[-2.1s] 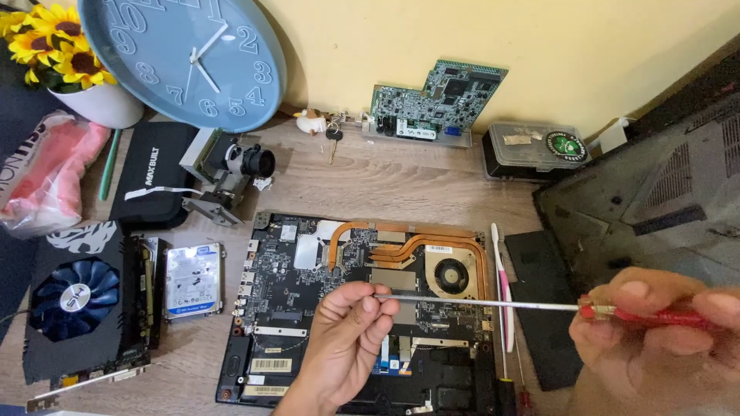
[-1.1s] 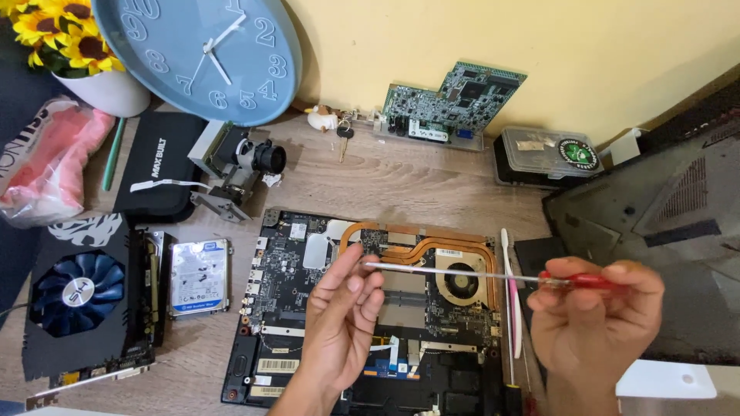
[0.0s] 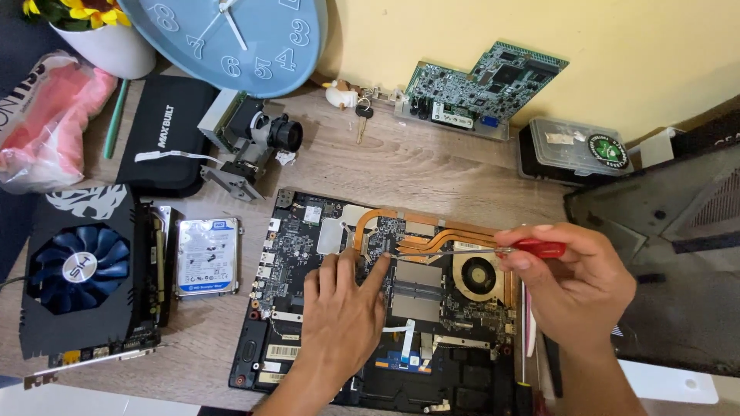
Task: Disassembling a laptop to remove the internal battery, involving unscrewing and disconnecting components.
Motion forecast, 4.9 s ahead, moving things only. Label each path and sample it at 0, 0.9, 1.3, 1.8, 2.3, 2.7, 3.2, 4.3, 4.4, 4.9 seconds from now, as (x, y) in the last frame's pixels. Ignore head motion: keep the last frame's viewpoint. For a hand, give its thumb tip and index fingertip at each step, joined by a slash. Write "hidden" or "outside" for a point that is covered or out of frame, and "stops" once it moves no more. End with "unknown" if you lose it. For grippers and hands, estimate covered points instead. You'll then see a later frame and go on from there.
long red-handled screwdriver: (506, 250) (490, 246) (433, 228) (441, 207) (438, 215) (451, 214) (445, 220) (448, 213) (448, 209) (452, 208)
left hand: (378, 298)/(385, 256) (376, 303)/(384, 261) (422, 257)/(423, 209) (421, 231)/(432, 224) (416, 236)/(422, 247) (437, 239)/(445, 224) (418, 242)/(443, 223) (422, 244)/(439, 220) (423, 239)/(437, 227) (410, 241)/(436, 223)
right hand: (516, 256)/(536, 231) (496, 252)/(514, 228) (407, 244)/(439, 207) (419, 223)/(445, 191) (449, 209)/(435, 185) (430, 222)/(443, 202) (437, 216)/(439, 177) (439, 212)/(438, 206) (429, 226)/(448, 199) (436, 227)/(446, 198)

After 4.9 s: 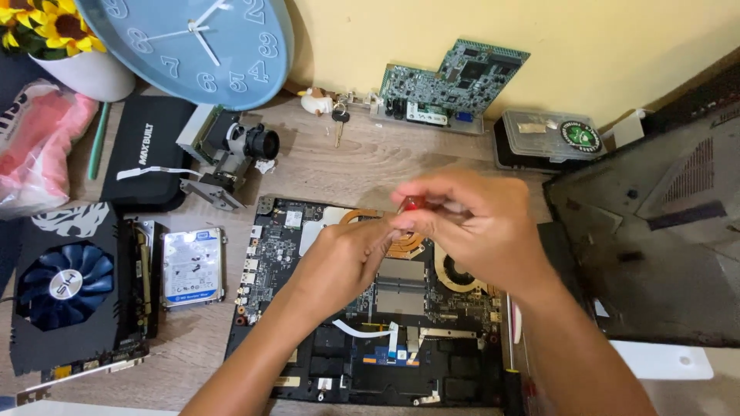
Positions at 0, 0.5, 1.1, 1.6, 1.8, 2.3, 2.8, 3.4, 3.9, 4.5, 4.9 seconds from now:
long red-handled screwdriver: (409, 206) (402, 213) (627, 203) (538, 233) (530, 238) (528, 242) (516, 241) (519, 241) (528, 235) (532, 237) (536, 238)
left hand: (384, 241)/(407, 222) (383, 244)/(392, 247) (380, 253)/(388, 239) (383, 255)/(393, 240) (382, 254)/(394, 239) (406, 252)/(417, 235) (423, 248)/(418, 231) (422, 243)/(417, 230) (210, 224)/(210, 216) (203, 250)/(201, 262) (204, 239)/(200, 246)
right hand: (396, 225)/(402, 196) (407, 224)/(404, 198) (630, 235)/(670, 231) (541, 267)/(544, 236) (536, 270)/(535, 238) (535, 271)/(532, 241) (530, 271)/(523, 244) (536, 268)/(525, 243) (547, 264)/(533, 239) (545, 262)/(535, 237) (548, 261)/(541, 236)

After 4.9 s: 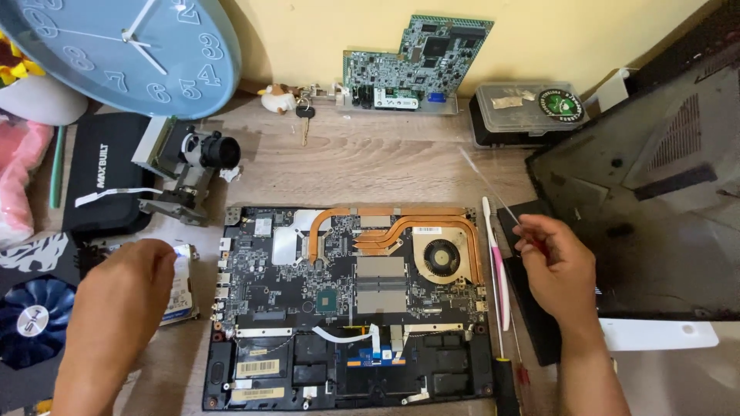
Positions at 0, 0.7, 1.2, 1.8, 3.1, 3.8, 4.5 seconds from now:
long red-handled screwdriver: (517, 222) (543, 351) (541, 360) (543, 354) (524, 247) (491, 240) (459, 223)
left hand: (168, 260)/(167, 266) (358, 319)/(353, 309) (362, 328)/(353, 318) (359, 323)/(353, 314) (376, 311)/(371, 283) (368, 309)/(369, 281) (375, 264)/(392, 241)
right hand: (530, 245)/(522, 219) (590, 371)/(555, 347) (592, 380)/(548, 360) (600, 375)/(555, 355) (547, 239)/(529, 244) (504, 229)/(495, 237) (457, 216)/(459, 227)

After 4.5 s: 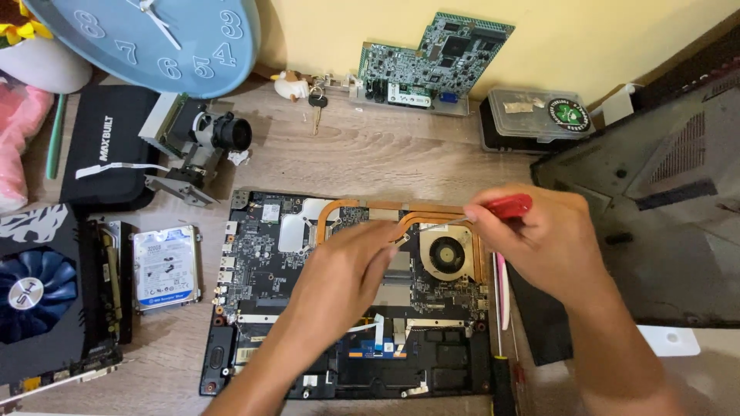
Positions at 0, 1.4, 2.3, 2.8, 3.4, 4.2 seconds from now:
long red-handled screwdriver: (476, 214) (477, 177) (478, 186) (489, 175) stops
left hand: (391, 249)/(409, 227) (438, 209)/(454, 217) (442, 208)/(449, 218) (435, 216)/(451, 208) (423, 221)/(456, 205) (452, 210)/(459, 221)
right hand: (475, 206)/(475, 219) (468, 183)/(473, 166) (492, 191)/(468, 147) (462, 178)/(491, 170) (470, 171)/(495, 173) (474, 184)/(486, 166)

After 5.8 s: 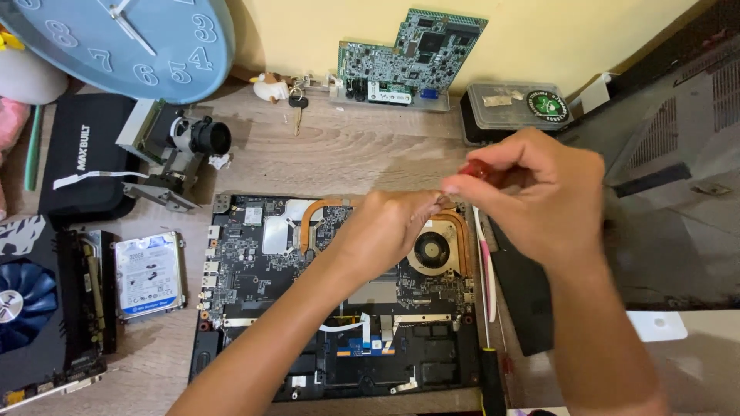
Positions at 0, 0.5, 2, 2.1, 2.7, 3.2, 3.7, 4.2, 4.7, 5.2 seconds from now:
long red-handled screwdriver: (466, 172) (457, 183) (464, 180) (456, 187) (509, 178) (548, 192) (550, 201) (550, 201) (584, 206) (604, 310)
left hand: (425, 211)/(443, 202) (430, 208)/(437, 213) (426, 214)/(428, 224) (421, 214)/(430, 223) (391, 218)/(402, 205) (399, 241)/(400, 204) (105, 251)/(126, 258) (108, 296)/(116, 304) (137, 276)/(136, 279) (368, 302)/(371, 301)
right hand: (445, 178)/(469, 167) (462, 193)/(456, 145) (456, 177)/(475, 168) (455, 194)/(459, 160) (544, 177)/(549, 145) (593, 198)/(595, 191) (592, 205)/(591, 199) (593, 204)/(592, 198) (632, 212)/(634, 201) (713, 333)/(716, 293)

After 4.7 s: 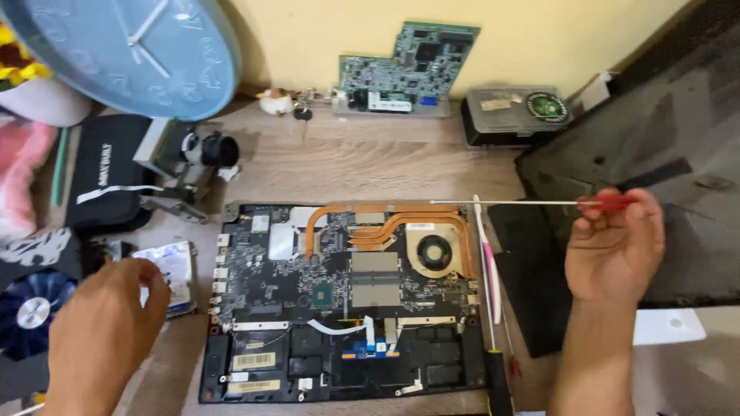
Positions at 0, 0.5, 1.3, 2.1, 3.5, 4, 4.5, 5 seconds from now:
long red-handled screwdriver: (584, 203) (605, 306) (559, 309) (580, 285) (559, 182) (532, 169) (513, 144) (514, 137)
left hand: (154, 281)/(153, 285) (370, 302)/(372, 301) (371, 304)/(378, 306) (390, 299)/(392, 279) (436, 248)/(428, 205) (426, 231)/(431, 199) (503, 159)/(497, 180) (478, 177)/(507, 157)
right hand: (632, 208)/(634, 197) (714, 326)/(717, 285) (630, 324)/(664, 302) (611, 289)/(659, 263) (575, 174)/(605, 157) (502, 167)/(534, 145) (534, 136)/(524, 113) (495, 146)/(518, 119)

